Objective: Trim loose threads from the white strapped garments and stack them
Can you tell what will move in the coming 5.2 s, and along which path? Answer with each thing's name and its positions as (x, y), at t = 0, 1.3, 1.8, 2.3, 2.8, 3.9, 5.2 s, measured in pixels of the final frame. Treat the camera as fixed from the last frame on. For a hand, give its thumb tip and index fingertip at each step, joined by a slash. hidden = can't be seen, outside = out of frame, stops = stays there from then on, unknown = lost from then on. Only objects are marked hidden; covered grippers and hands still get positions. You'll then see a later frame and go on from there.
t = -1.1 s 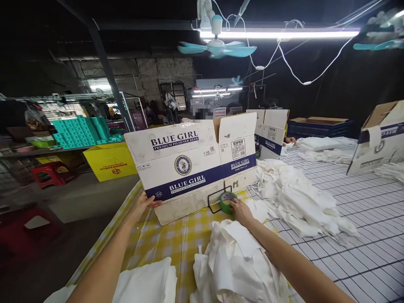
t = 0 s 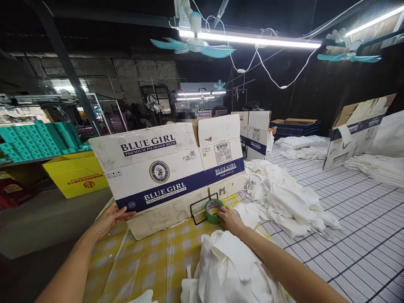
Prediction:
left hand: (129, 207)/(129, 202) (128, 203)/(125, 200) (131, 205)/(125, 198) (131, 205)/(124, 198) (130, 203)/(121, 197) (147, 165)/(145, 145) (176, 155)/(175, 158)
right hand: (222, 219)/(218, 218) (222, 218)/(221, 220) (224, 218)/(222, 219) (223, 215)/(220, 212) (198, 152)/(194, 136) (170, 160)/(168, 160) (216, 142)/(216, 142)

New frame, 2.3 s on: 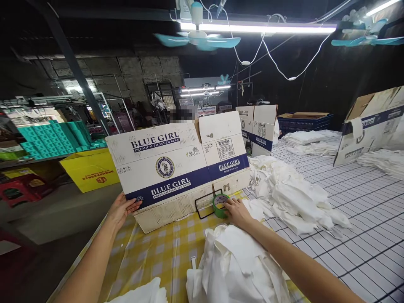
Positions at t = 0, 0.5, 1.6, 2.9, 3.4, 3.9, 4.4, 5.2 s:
left hand: (138, 200)/(132, 193) (137, 198)/(129, 192) (151, 162)/(149, 142) (179, 152)/(178, 155) (192, 166)/(183, 152) (190, 163)/(183, 151) (191, 163)/(184, 151) (195, 151)/(188, 145)
right hand: (227, 211)/(224, 208) (201, 148)/(197, 133) (173, 157)/(172, 157) (219, 138)/(219, 139) (217, 149)/(214, 141) (212, 155)/(210, 144) (212, 154)/(211, 144) (212, 140)/(213, 140)

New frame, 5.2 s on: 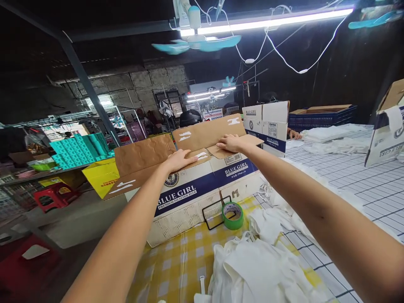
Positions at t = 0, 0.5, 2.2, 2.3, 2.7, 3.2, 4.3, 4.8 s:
Blue Girl cardboard box: (193, 181) (192, 180) (192, 196) stops

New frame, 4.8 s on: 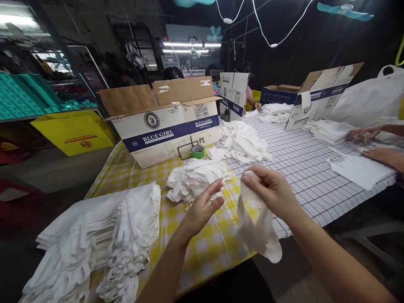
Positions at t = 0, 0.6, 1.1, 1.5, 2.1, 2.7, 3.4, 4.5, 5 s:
white strapped garment: (256, 219) (220, 211) (210, 230) (211, 228) (211, 223) (212, 233) (203, 237) (163, 242) (207, 227)
left hand: (222, 199)/(221, 180) (191, 222)/(196, 221) (185, 220)/(184, 223) (196, 236)/(190, 241) (189, 225)/(190, 233) (174, 214)/(174, 218) (174, 251)/(180, 244) (152, 214)/(150, 204) (146, 282)/(151, 276)
right hand: (243, 180)/(249, 187) (238, 164)/(242, 173) (230, 201)/(228, 195) (226, 231)/(222, 230) (223, 249)/(225, 246) (229, 202)/(232, 206) (224, 231)/(222, 228) (159, 206)/(160, 204) (277, 165)/(276, 154)

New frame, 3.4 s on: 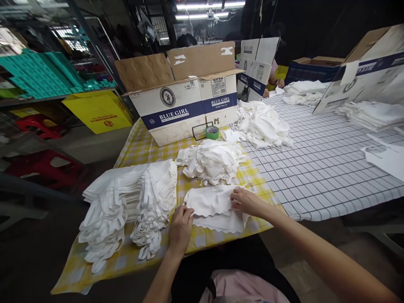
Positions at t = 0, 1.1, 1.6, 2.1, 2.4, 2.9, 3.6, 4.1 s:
white strapped garment: (215, 208) (185, 203) (231, 193) (246, 245) (227, 219) (223, 209) stops
left hand: (189, 216)/(194, 211) (173, 178)/(171, 170) (169, 233)/(173, 230) (169, 217)/(160, 219) (198, 204)/(195, 196) (189, 194)/(188, 186) (189, 205)/(187, 193) (192, 201)/(191, 192)
right hand: (235, 205)/(234, 203) (181, 171)/(182, 169) (348, 116)/(351, 101) (296, 183)/(293, 177) (254, 190)/(254, 189) (250, 183)/(252, 186) (253, 190)/(254, 193) (250, 182)/(254, 189)

